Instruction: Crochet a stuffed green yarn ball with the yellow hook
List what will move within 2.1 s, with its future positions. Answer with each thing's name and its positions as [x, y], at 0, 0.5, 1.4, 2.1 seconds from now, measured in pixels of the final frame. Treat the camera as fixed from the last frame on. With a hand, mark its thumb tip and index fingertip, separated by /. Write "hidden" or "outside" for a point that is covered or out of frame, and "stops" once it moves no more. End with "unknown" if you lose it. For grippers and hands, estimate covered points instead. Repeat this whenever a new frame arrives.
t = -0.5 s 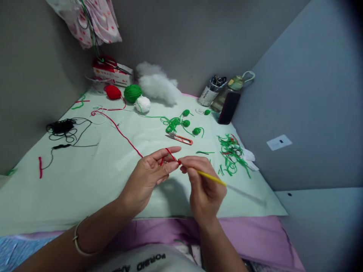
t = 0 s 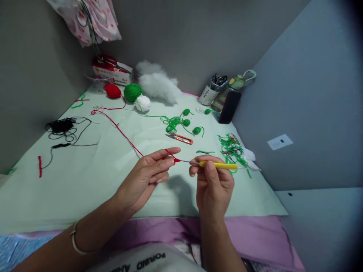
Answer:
left hand: [177, 158]/[180, 151] [185, 165]/[181, 145] [181, 161]/[182, 150] [184, 164]/[184, 151]
right hand: [207, 160]/[199, 161] [194, 165]/[188, 161] [204, 165]/[194, 162] [200, 162]/[191, 161]

